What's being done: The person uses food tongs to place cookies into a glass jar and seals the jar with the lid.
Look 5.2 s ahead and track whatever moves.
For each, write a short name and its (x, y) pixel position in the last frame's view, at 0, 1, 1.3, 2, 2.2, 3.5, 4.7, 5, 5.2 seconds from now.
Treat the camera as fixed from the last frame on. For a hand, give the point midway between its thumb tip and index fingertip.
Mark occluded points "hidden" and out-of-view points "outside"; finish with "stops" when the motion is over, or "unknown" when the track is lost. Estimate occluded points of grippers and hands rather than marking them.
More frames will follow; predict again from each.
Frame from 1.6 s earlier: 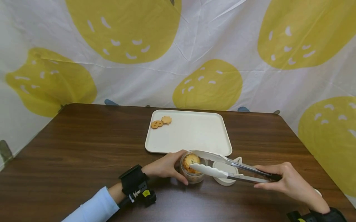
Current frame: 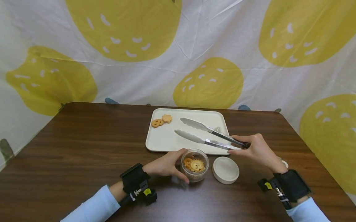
metal tongs with white tips: (211, 136) (197, 126) (196, 125) (193, 123) (192, 123) (200, 127) (219, 141) (224, 145) (228, 149)
plain flower-shaped cookie: (167, 118) (167, 118) (167, 118) (167, 118) (167, 118) (174, 118) (185, 131) (187, 133) (190, 136)
right hand: (223, 142) (206, 130) (204, 128) (200, 126) (199, 126) (208, 131) (228, 146) (234, 150) (238, 153)

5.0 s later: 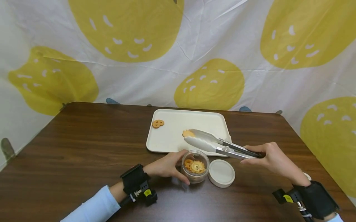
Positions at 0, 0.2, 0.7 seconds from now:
metal tongs with white tips: (225, 147) (229, 150) (234, 160)
plain flower-shaped cookie: (188, 134) (190, 137) (193, 147)
right hand: (235, 152) (239, 155) (245, 163)

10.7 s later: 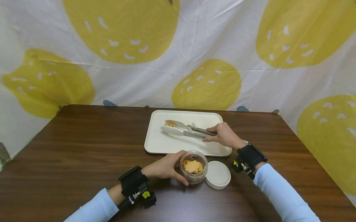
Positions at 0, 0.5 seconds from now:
metal tongs with white tips: (191, 131) (198, 135)
right hand: (199, 134) (207, 138)

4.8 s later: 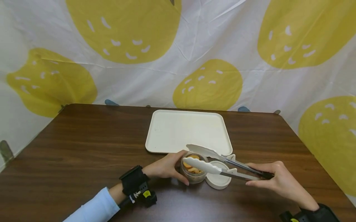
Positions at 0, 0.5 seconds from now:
metal tongs with white tips: (229, 167) (236, 155)
right hand: (239, 170) (244, 163)

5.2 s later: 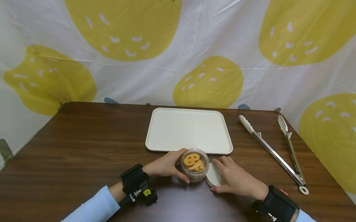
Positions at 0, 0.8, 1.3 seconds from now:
round white jar lid: (217, 174) (211, 156) hidden
right hand: (206, 169) (200, 152) unknown

